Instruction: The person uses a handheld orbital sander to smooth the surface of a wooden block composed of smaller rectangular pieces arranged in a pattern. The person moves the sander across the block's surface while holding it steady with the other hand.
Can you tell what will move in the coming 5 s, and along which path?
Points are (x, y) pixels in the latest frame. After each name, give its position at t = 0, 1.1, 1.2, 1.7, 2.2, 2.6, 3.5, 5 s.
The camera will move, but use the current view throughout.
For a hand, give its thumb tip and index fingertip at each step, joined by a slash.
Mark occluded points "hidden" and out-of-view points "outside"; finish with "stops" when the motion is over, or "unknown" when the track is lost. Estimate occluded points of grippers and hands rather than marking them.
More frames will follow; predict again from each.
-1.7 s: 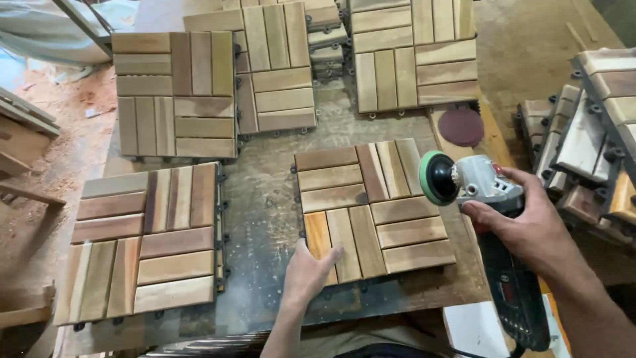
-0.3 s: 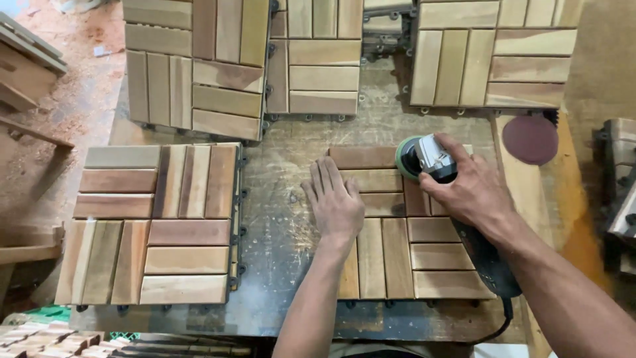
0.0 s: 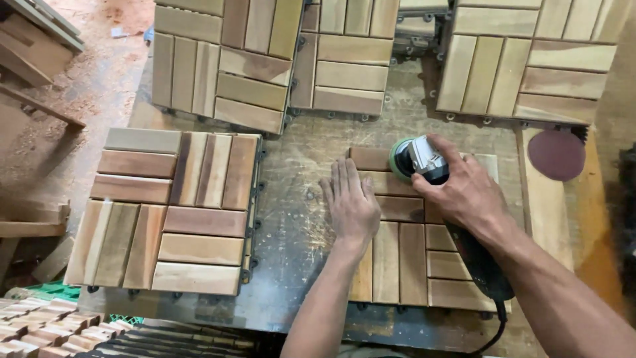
handheld sander with green pad: (452, 204) (402, 198) (404, 197) (435, 197) (471, 203) (455, 205) (407, 203) (463, 206)
left hand: (370, 181)/(350, 160) (348, 179)/(326, 162) (349, 179)/(328, 161) (351, 178)/(332, 162) (352, 179)/(334, 161) (354, 178)/(335, 161) (347, 179)/(331, 161) (350, 177)/(336, 162)
right hand: (413, 176)/(431, 137) (358, 175)/(374, 134) (358, 173)/(375, 135) (394, 172)/(411, 133) (431, 169)/(456, 134) (418, 168)/(440, 138) (366, 173)/(386, 139) (427, 168)/(455, 138)

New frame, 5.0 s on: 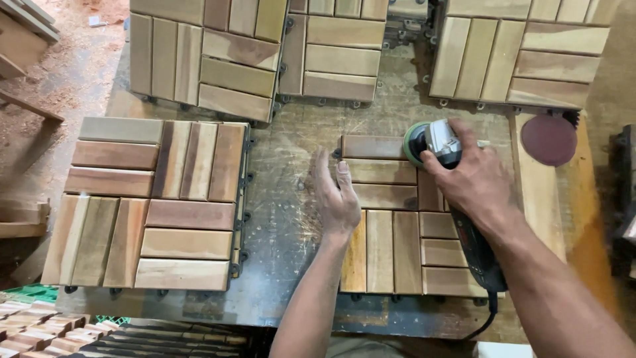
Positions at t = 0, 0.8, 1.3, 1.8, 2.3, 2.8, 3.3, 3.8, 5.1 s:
handheld sander with green pad: (460, 192) (405, 214) (400, 218) (495, 210) (435, 249) (516, 238) (437, 196) (418, 282) (473, 285)
left hand: (344, 164)/(329, 150) (308, 182)/(303, 164) (308, 190)/(302, 171) (365, 210)/(338, 180) (345, 211)/(329, 182) (351, 209)/(338, 182) (347, 209)/(336, 184) (275, 202)/(302, 178) (374, 188)/(374, 156)
right hand: (423, 154)/(451, 123) (362, 193)/(376, 148) (356, 203)/(369, 152) (459, 183)/(479, 141) (395, 229)/(405, 177) (480, 208)/(504, 166) (393, 165)/(418, 128) (371, 275)/(369, 219) (432, 273)/(435, 213)

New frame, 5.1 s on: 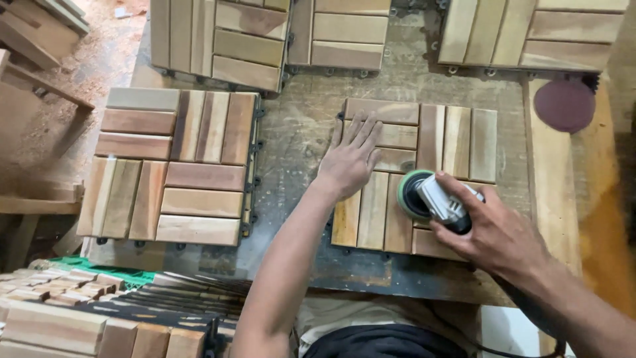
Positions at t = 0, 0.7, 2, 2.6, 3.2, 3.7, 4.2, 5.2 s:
handheld sander with green pad: (475, 242) (474, 252) (451, 309) (521, 246) (526, 246) (553, 246) (529, 216) (523, 148)
left hand: (380, 153)/(380, 122) (406, 133)/(402, 100) (403, 135)/(399, 102) (403, 131)/(401, 99) (401, 116)/(396, 94) (399, 113)/(394, 95) (403, 124)/(393, 98) (381, 116)/(378, 95)
right hand: (435, 232)/(439, 173) (431, 241)/(440, 185) (414, 309)/(420, 250) (485, 213)/(513, 171) (483, 221)/(517, 174) (537, 219)/(547, 205) (484, 191)/(531, 176) (483, 111)/(543, 116)

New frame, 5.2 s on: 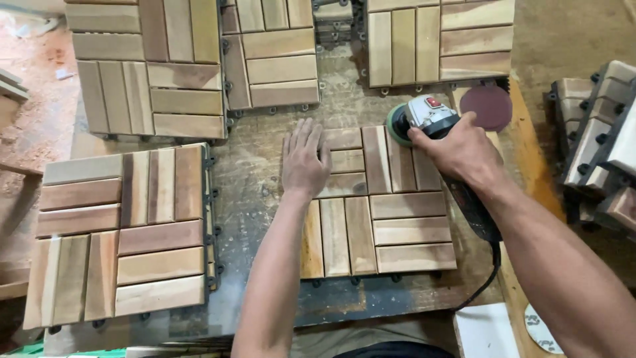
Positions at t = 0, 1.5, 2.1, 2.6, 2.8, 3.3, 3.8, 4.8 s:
handheld sander with green pad: (453, 159) (483, 246) (450, 253) (454, 176) (446, 211) (468, 222) (436, 258) (457, 158)
left hand: (328, 145)/(321, 126) (331, 140)/(326, 126) (327, 141)/(323, 125) (328, 139)/(323, 124) (328, 139)/(324, 124) (325, 139)/(319, 126) (324, 168)/(311, 142) (338, 168)/(316, 142)
right hand: (410, 133)/(464, 128) (437, 242)/(481, 217) (403, 253)/(435, 216) (419, 162)/(457, 147) (402, 202)/(447, 179) (425, 206)/(466, 193) (399, 262)/(430, 228) (409, 144)/(449, 130)

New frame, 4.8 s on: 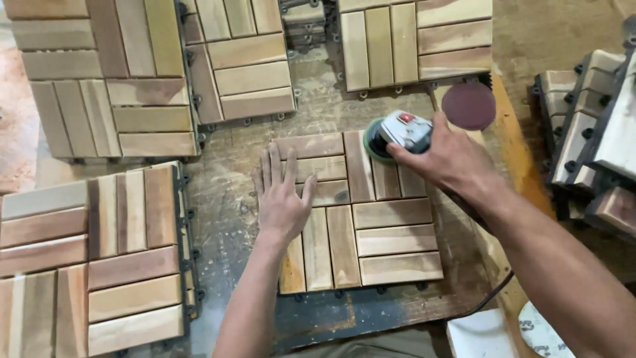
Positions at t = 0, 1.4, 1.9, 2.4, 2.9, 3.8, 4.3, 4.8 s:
handheld sander with green pad: (438, 163) (336, 183) (332, 171) (375, 160) (391, 163) (395, 183) (395, 184) (434, 194)
wooden slat tile with one orange slat: (352, 204) (345, 210) (341, 212) (342, 210) (343, 209) stops
left hand: (317, 179)/(293, 152) (314, 248)/(276, 222) (312, 248)/(276, 222) (312, 247)/(276, 221) (311, 247)/(277, 221) (312, 248)/(279, 221) (312, 247)/(278, 221) (325, 204)/(292, 171)
right hand: (388, 152)/(429, 132) (291, 184)/(320, 139) (288, 173)/(320, 138) (330, 150)/(370, 120) (345, 154)/(382, 124) (348, 185)/(379, 149) (348, 185)/(380, 145) (388, 189)/(422, 158)

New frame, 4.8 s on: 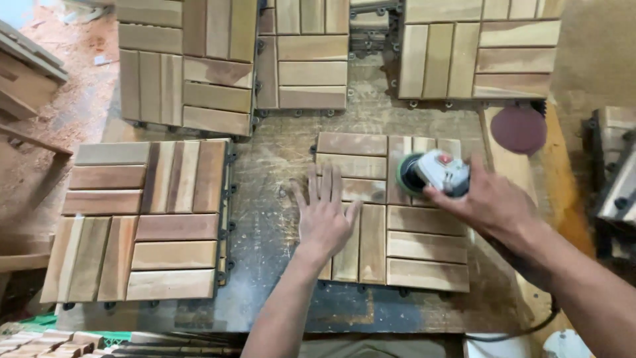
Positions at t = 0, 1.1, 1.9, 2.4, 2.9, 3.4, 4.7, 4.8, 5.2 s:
handheld sander with green pad: (474, 206) (493, 206) (390, 193) (374, 201) (428, 221) (447, 203) (459, 199) (458, 206) (451, 203)
left hand: (360, 201)/(334, 164) (361, 174)/(355, 144) (285, 197)/(282, 175) (269, 208)/(267, 180) (331, 189)/(323, 168) (326, 192)/(317, 166) stops
right hand: (428, 193)/(466, 170) (448, 187)/(488, 167) (347, 189)/(383, 161) (325, 203)/(361, 172) (383, 224)/(414, 186) (400, 193)/(436, 156) (413, 186)/(452, 154) (412, 197)/(448, 165) (405, 195)/(439, 164)

